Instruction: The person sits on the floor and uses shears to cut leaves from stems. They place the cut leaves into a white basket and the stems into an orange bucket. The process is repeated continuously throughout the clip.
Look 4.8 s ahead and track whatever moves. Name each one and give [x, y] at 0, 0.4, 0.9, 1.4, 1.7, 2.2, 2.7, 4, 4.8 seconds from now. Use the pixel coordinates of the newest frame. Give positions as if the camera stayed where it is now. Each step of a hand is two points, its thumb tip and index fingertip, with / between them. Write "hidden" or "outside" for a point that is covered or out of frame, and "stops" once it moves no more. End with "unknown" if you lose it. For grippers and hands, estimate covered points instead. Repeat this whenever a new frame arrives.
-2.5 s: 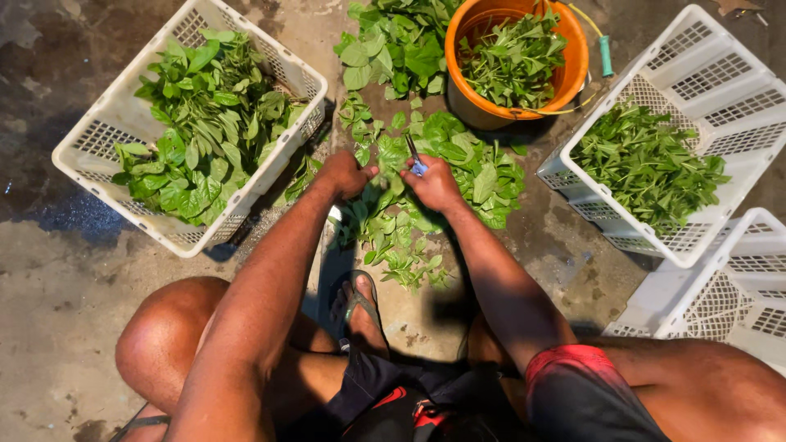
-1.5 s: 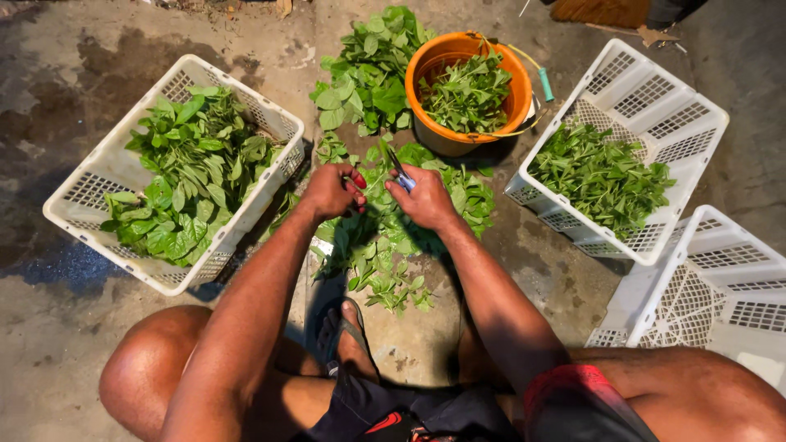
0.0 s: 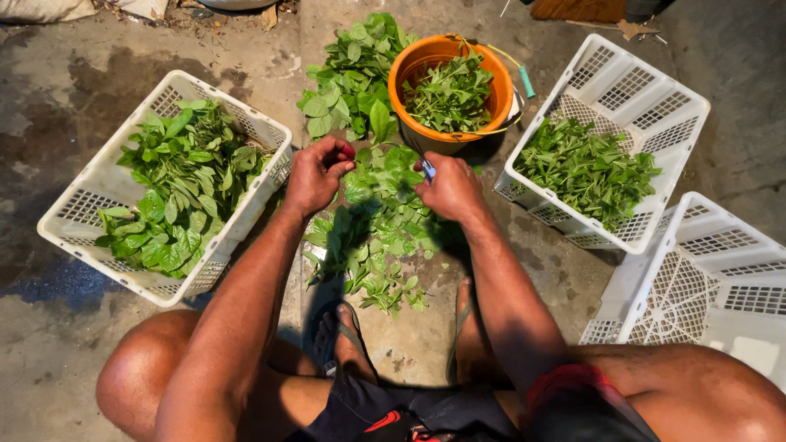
blue-handled shears: [426, 167] [416, 167] [428, 170] [421, 179] [416, 182] [452, 129] [357, 213] [441, 147] [419, 173]
leafy green sprig: [382, 145] [384, 160] [387, 169] [388, 177] [383, 189] [448, 91] hidden hidden hidden
leafy green sprig: hidden hidden hidden hidden hidden hidden [341, 221] [390, 147] [368, 99]
left hand: [351, 165]/[350, 155] [353, 169]/[352, 158] [354, 175]/[355, 163] [356, 189]/[361, 180] [353, 194]/[356, 183] [307, 179]/[310, 157] [306, 193]/[300, 184] [384, 202]/[383, 197] [338, 145]/[331, 141]
right hand: [419, 190]/[422, 170] [410, 191]/[414, 160] [426, 191]/[425, 173] [418, 192]/[410, 181] [403, 192]/[398, 189] [447, 110]/[445, 115] [343, 214]/[348, 208] [419, 157]/[421, 141] [410, 188]/[411, 166]

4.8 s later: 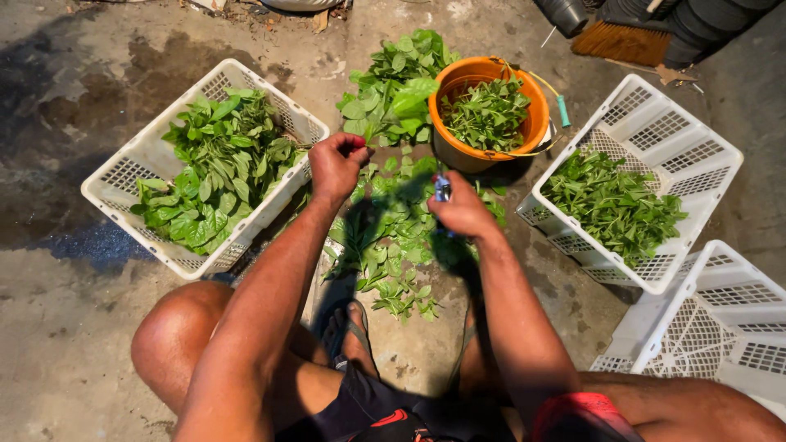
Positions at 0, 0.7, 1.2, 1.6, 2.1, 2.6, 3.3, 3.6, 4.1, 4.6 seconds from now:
blue-handled shears: [441, 185] [419, 175] [438, 182] [439, 172] [431, 179] [431, 182] [444, 179] [422, 184] [461, 164] [365, 251]
leafy green sprig: [403, 110] [411, 136] [410, 136] [416, 148] [403, 136] [406, 145] [405, 183] [393, 198] hidden hidden
left hand: [368, 149]/[363, 145] [377, 164]/[372, 155] [376, 159]/[371, 148] [377, 166]/[373, 154] [373, 167]/[369, 162] [379, 177]/[376, 168] [370, 194]/[370, 188] [366, 207]/[368, 201] [333, 199]/[334, 189] [332, 200]/[334, 194]
right hand: [431, 198]/[434, 178] [410, 180]/[411, 193] [428, 192]/[436, 188] [429, 197]/[436, 174] [423, 205]/[434, 188] [421, 203]/[433, 197] [428, 192]/[428, 185] [407, 195]/[413, 197] [445, 157]/[442, 157] [358, 259]/[366, 261]

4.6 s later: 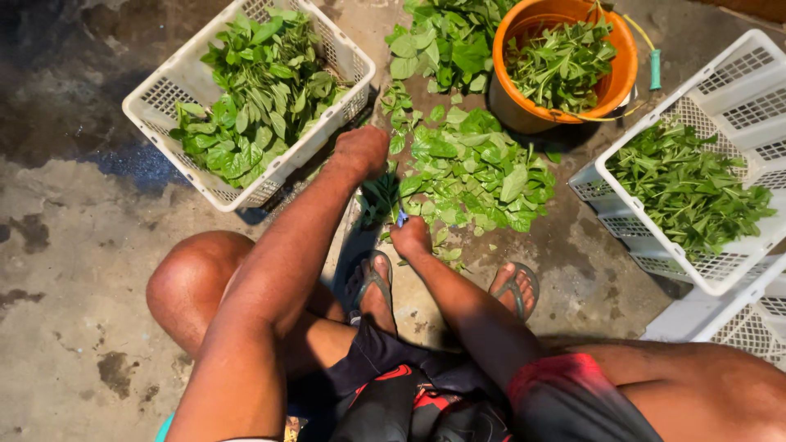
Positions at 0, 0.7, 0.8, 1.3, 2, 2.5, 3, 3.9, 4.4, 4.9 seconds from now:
blue-handled shears: [400, 217] [458, 180] [457, 180] [467, 175] [489, 168] [501, 170] [514, 175] [497, 182] [490, 188] [502, 177]
leafy green sprig: [388, 204] [453, 133] [447, 128] [447, 109] [470, 126] [469, 122] [474, 144] [477, 144] [473, 141] [477, 150]
left hand: [372, 163]/[374, 155] [432, 152]/[427, 150] [440, 150]/[434, 146] [441, 132]/[431, 118] [460, 148]/[451, 140] [456, 142]/[462, 136] [459, 160]/[456, 152] [439, 170]/[456, 158] [430, 164]/[449, 154] [452, 164]/[462, 159]
right hand: [392, 225]/[400, 227] [433, 177]/[435, 176] [432, 177]/[434, 177] [453, 182]/[464, 177] [479, 171]/[484, 182] [491, 175]/[495, 184] [500, 180]/[514, 177] [485, 198]/[498, 185] [478, 203]/[492, 201] [487, 187]/[499, 191]

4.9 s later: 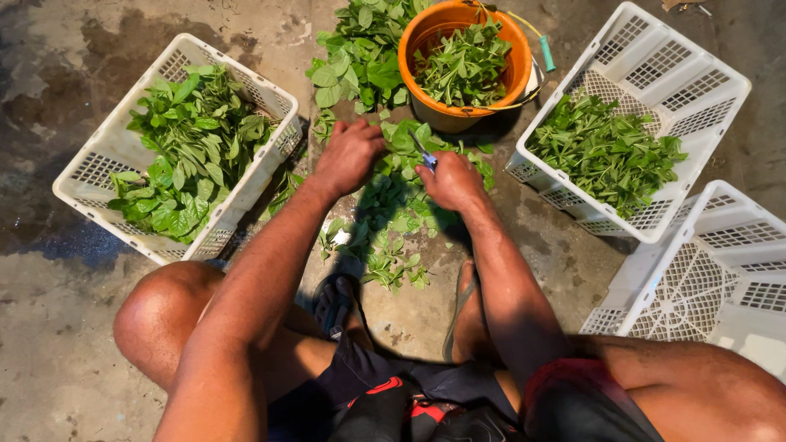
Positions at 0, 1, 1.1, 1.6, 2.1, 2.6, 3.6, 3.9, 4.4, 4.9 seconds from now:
blue-handled shears: [427, 158] [424, 149] [422, 146] [418, 126] [388, 134] [379, 157] [397, 141] [406, 146] [418, 157] [405, 155]
leafy green sprig: [402, 140] [396, 134] [396, 133] [459, 58] hidden hidden hidden hidden hidden hidden
leafy green sprig: hidden hidden hidden hidden hidden [348, 159] [369, 116] [370, 104] [361, 97] [372, 106]
left hand: [379, 157]/[387, 150] [382, 138]/[389, 134] [378, 135]/[386, 129] [324, 134]/[324, 127] [331, 155]/[327, 154] [338, 163]/[332, 164] [359, 145]/[361, 154] [362, 155]/[362, 148] [348, 134]/[340, 127] [361, 150]/[359, 137]
right hand: [416, 171]/[430, 173] [402, 159]/[404, 159] [403, 154]/[403, 155] [400, 134]/[408, 118] [378, 146]/[380, 141] [380, 171]/[375, 156] [395, 157]/[384, 129] [403, 163]/[389, 135] [410, 158]/[409, 162] [392, 156]/[400, 169]

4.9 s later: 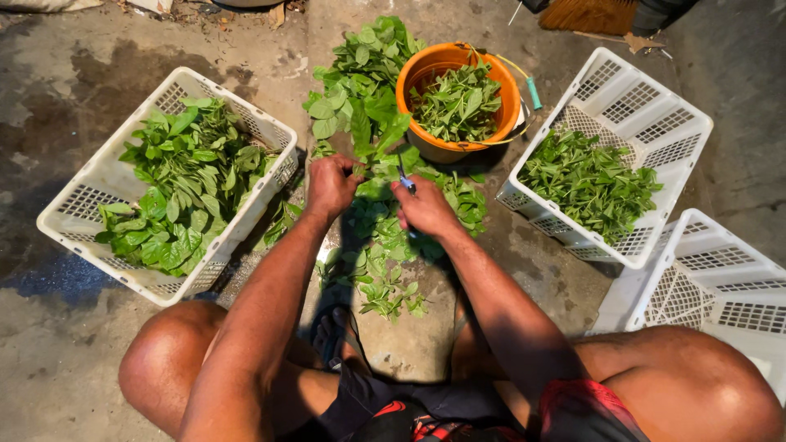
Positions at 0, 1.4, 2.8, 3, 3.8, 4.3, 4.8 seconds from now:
blue-handled shears: [405, 183] [415, 183] [408, 191] [438, 164] [467, 194] [474, 154] [453, 144]
leafy green sprig: [373, 138] [394, 167] [391, 192] [419, 151] hidden hidden hidden
small leafy cutting: hidden hidden hidden hidden [458, 185] [444, 161] [445, 118]
left hand: [362, 178]/[360, 166] [366, 191]/[367, 182] [385, 210]/[373, 221] [359, 213]/[359, 204] [342, 204]/[330, 196] [304, 188]/[306, 182] [305, 198]/[303, 189]
right hand: [394, 185]/[400, 196] [411, 196]/[420, 191] [386, 197]/[391, 202] [416, 164]/[425, 168] [451, 197]/[454, 197] [453, 158]/[455, 154] [433, 151]/[436, 146]

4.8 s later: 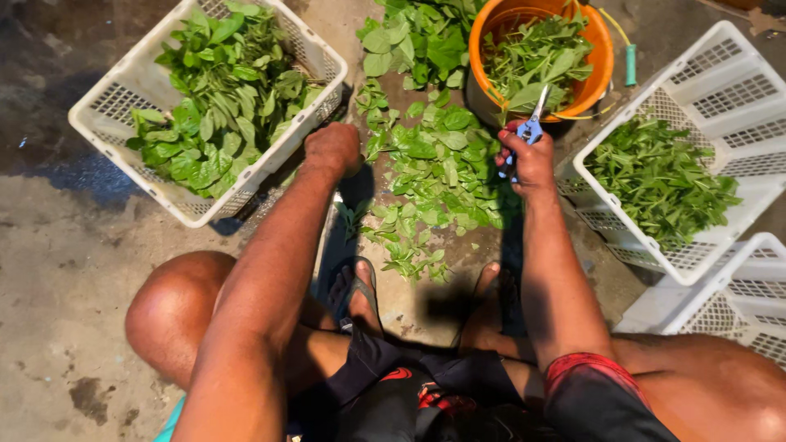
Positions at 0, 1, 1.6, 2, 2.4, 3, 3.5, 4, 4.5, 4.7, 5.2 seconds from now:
blue-handled shears: [529, 129] [573, 123] [580, 68] [529, 78] [516, 90] [520, 66] [360, 213] [392, 210] [421, 193] [437, 178] [447, 169]
broad-leaved green sprig: [318, 167] [318, 167] [318, 167] [318, 167] [318, 167] [318, 167] [318, 167] [318, 167] [347, 168] [391, 141] [464, 132]
left hand: [349, 158]/[347, 147] [389, 162]/[361, 167] [423, 158]/[398, 162] [408, 171]/[383, 168] [378, 180]/[361, 172] [332, 179]/[333, 170] [295, 171]/[293, 155] [312, 204]/[331, 163] [348, 144]/[344, 139] [382, 111]/[378, 117] [427, 94]/[434, 94]
right hand: [503, 133]/[508, 127] [548, 115]/[552, 114] [554, 84]/[583, 48] [523, 99]/[530, 65] [525, 108]/[532, 93] [515, 88]/[525, 72] [349, 225]/[366, 218] [386, 222]/[392, 216] [405, 202]/[406, 195] [416, 190]/[419, 173] [432, 175]/[430, 158]

